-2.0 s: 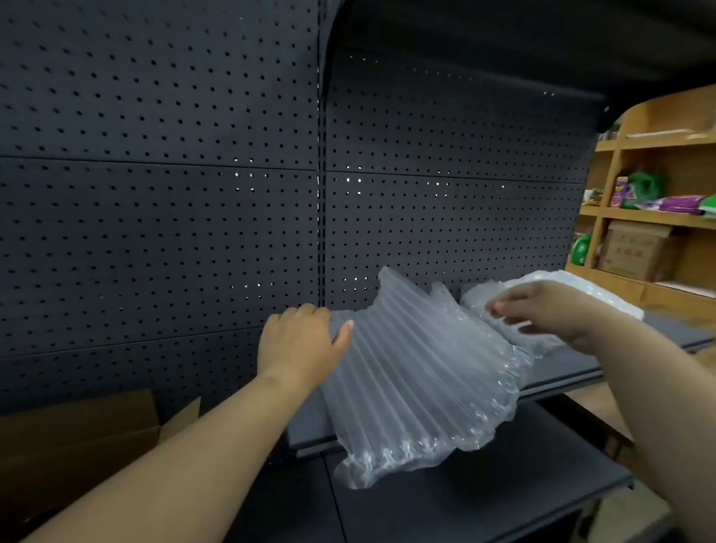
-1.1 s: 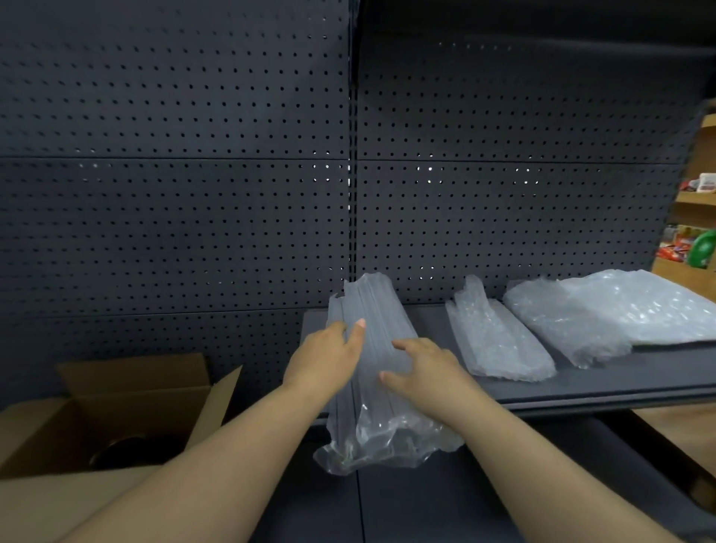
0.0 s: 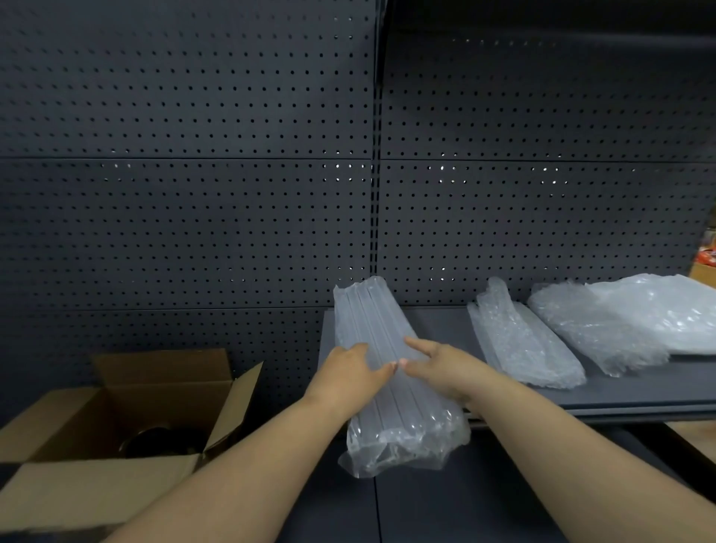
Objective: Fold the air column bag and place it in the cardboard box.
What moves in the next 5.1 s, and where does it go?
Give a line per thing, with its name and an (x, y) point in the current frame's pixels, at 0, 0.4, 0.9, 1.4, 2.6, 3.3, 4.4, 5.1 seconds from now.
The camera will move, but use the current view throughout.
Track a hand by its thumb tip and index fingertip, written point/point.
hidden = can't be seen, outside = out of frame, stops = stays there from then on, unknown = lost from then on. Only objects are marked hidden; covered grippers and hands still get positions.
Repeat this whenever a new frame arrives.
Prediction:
clear air column bag: (392, 378) (390, 376) (307, 351) (107, 375) (36, 377) (104, 377) (148, 370) (166, 379)
left hand: (397, 357)/(368, 338) (384, 354)/(362, 333) (257, 334)/(245, 301) (33, 349)/(30, 292) outside (41, 397)/(51, 368) (101, 377)/(96, 367) (120, 382)/(112, 374)
right hand: (396, 359)/(403, 329) (389, 374)/(418, 356) (315, 368)/(335, 325) (126, 400)/(148, 345) (106, 375)/(111, 331) (159, 376)/(163, 350) (184, 367)/(204, 363) (198, 381)/(215, 382)

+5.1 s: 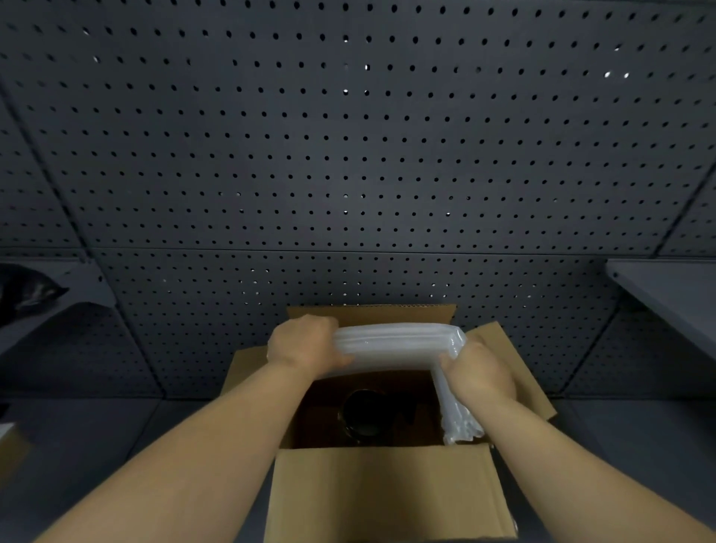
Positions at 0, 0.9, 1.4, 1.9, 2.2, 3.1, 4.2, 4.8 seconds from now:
clear air column bag: (405, 345) (399, 361) (397, 356) (398, 358) (398, 358) (396, 356) (395, 379) (397, 384)
left hand: (351, 348)/(330, 336) (358, 371)/(341, 352) (353, 367)/(339, 351) (357, 372)/(339, 349) (357, 372)/(339, 356) (348, 363)/(337, 347) (329, 386)/(340, 362) (332, 392)/(342, 376)
right hand: (448, 350)/(463, 351) (448, 380)/(470, 341) (453, 389)/(437, 320) (448, 391)/(424, 349) (432, 376)/(416, 340) (447, 394)/(426, 331) (417, 373)/(416, 351) (435, 383)/(439, 358)

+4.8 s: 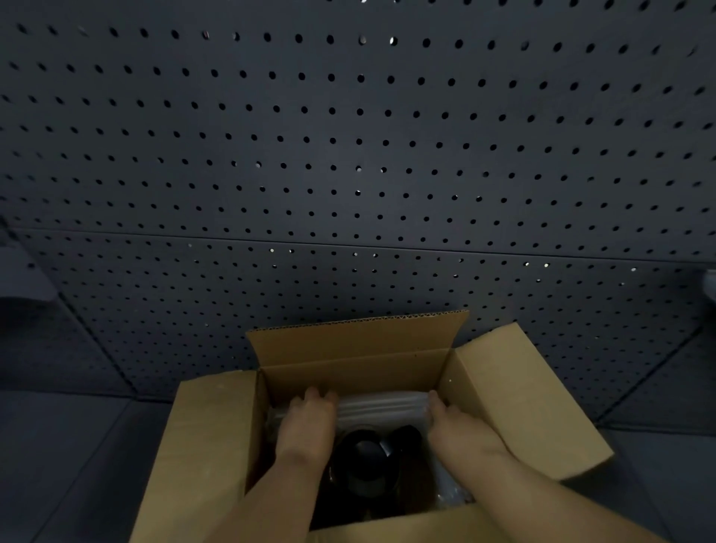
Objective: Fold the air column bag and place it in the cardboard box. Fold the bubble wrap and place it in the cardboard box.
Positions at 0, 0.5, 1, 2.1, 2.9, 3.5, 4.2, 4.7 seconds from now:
clear air column bag: (397, 410) (396, 408) (393, 407) (391, 407) (398, 414) (396, 413) outside outside
left hand: (317, 415)/(331, 393) (312, 416)/(331, 392) (309, 417)/(331, 397) (312, 411)/(331, 392) (317, 405)/(339, 392) (314, 410)/(334, 397) (508, 316)/(468, 311) outside
right hand: (445, 414)/(452, 380) (449, 445)/(429, 389) (444, 432)/(426, 383) (453, 433)/(421, 397) (447, 449)/(428, 407) (431, 450)/(429, 398) (616, 320)/(604, 301) outside

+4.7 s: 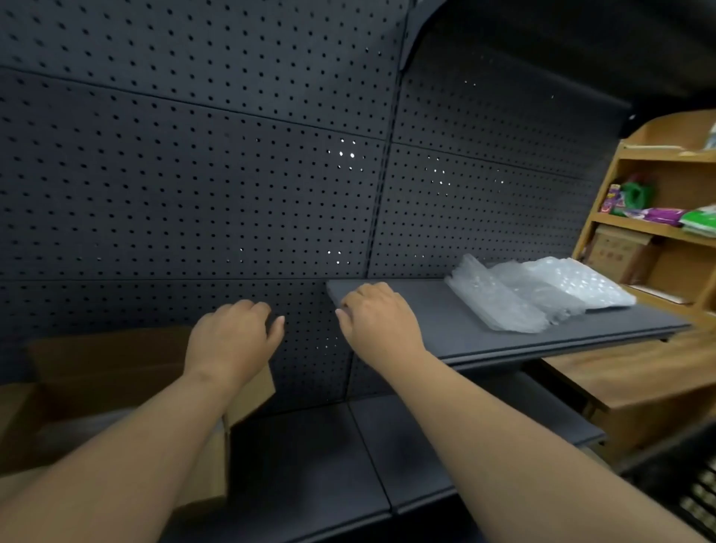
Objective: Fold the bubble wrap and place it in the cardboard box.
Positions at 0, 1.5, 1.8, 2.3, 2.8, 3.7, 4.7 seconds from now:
clear bubble wrap sheet: (494, 300) (494, 300) (494, 300) (489, 300) (479, 299) (452, 264) (179, 307)
left hand: (282, 309)/(266, 313) (467, 264)/(446, 266) (484, 270)/(464, 277) (483, 292)/(475, 289) (472, 302)/(458, 279) (459, 254)/(439, 257) (135, 300)/(130, 295)
right hand: (339, 303)/(346, 302) (527, 264)/(522, 264) (516, 281)/(513, 281) (497, 306)/(505, 302) (485, 305)/(490, 299) (469, 278)/(466, 258) (179, 332)/(192, 314)

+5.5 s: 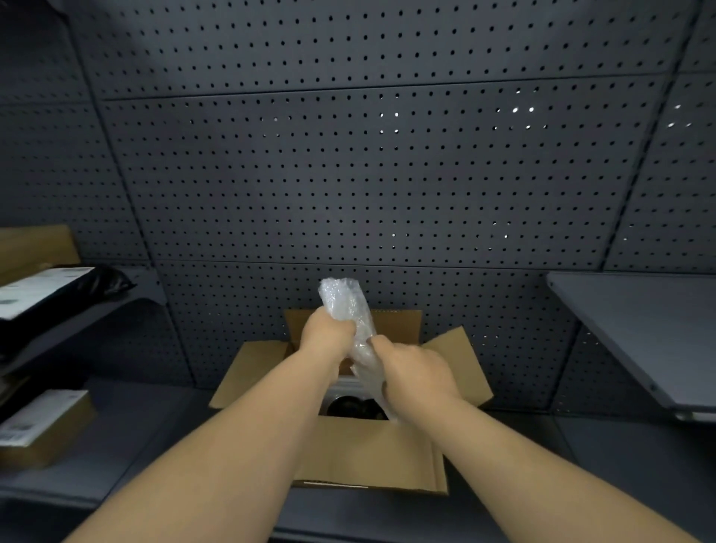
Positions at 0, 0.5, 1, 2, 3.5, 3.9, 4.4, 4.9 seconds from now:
clear bubble wrap sheet: (360, 341) (347, 377) (305, 366) (290, 368) (294, 408) (296, 405) (297, 410) (301, 405)
left hand: (347, 327)/(352, 319) (329, 370)/(332, 367) (286, 339)/(286, 342) (280, 360)/(286, 353) (287, 364)/(288, 345) (287, 365)/(288, 346) (286, 364)/(288, 346) (286, 358)/(287, 359)
right hand: (393, 378)/(374, 345) (345, 365)/(341, 285) (302, 355)/(301, 322) (287, 373)/(300, 340) (296, 417)/(298, 398) (300, 410)/(293, 403) (301, 418)/(296, 410) (331, 375)/(324, 361)

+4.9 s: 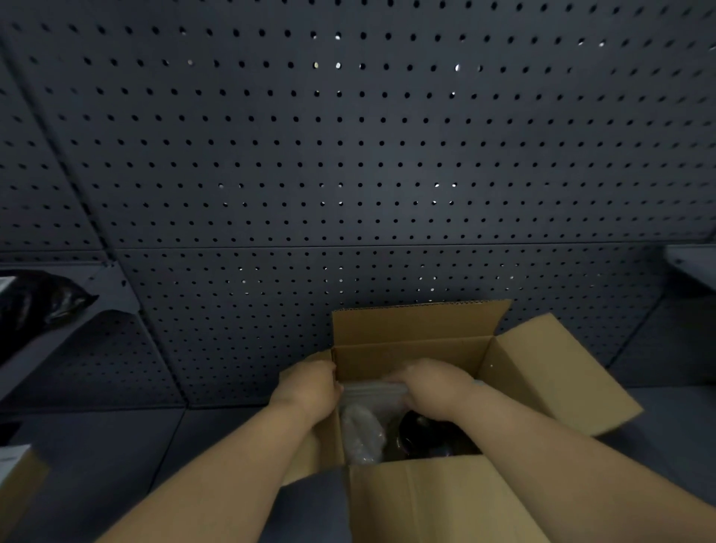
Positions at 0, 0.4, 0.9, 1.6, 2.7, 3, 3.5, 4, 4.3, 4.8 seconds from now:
clear bubble wrap sheet: hidden hidden outside outside outside outside outside outside outside (586, 246)
left hand: (340, 376)/(334, 373) (359, 363)/(344, 363) (482, 323)/(456, 320) outside/(708, 299) outside outside outside outside outside (700, 216)/(673, 215)
right hand: (403, 391)/(383, 370) (442, 369)/(437, 340) (531, 337)/(525, 321) outside outside outside outside outside outside outside

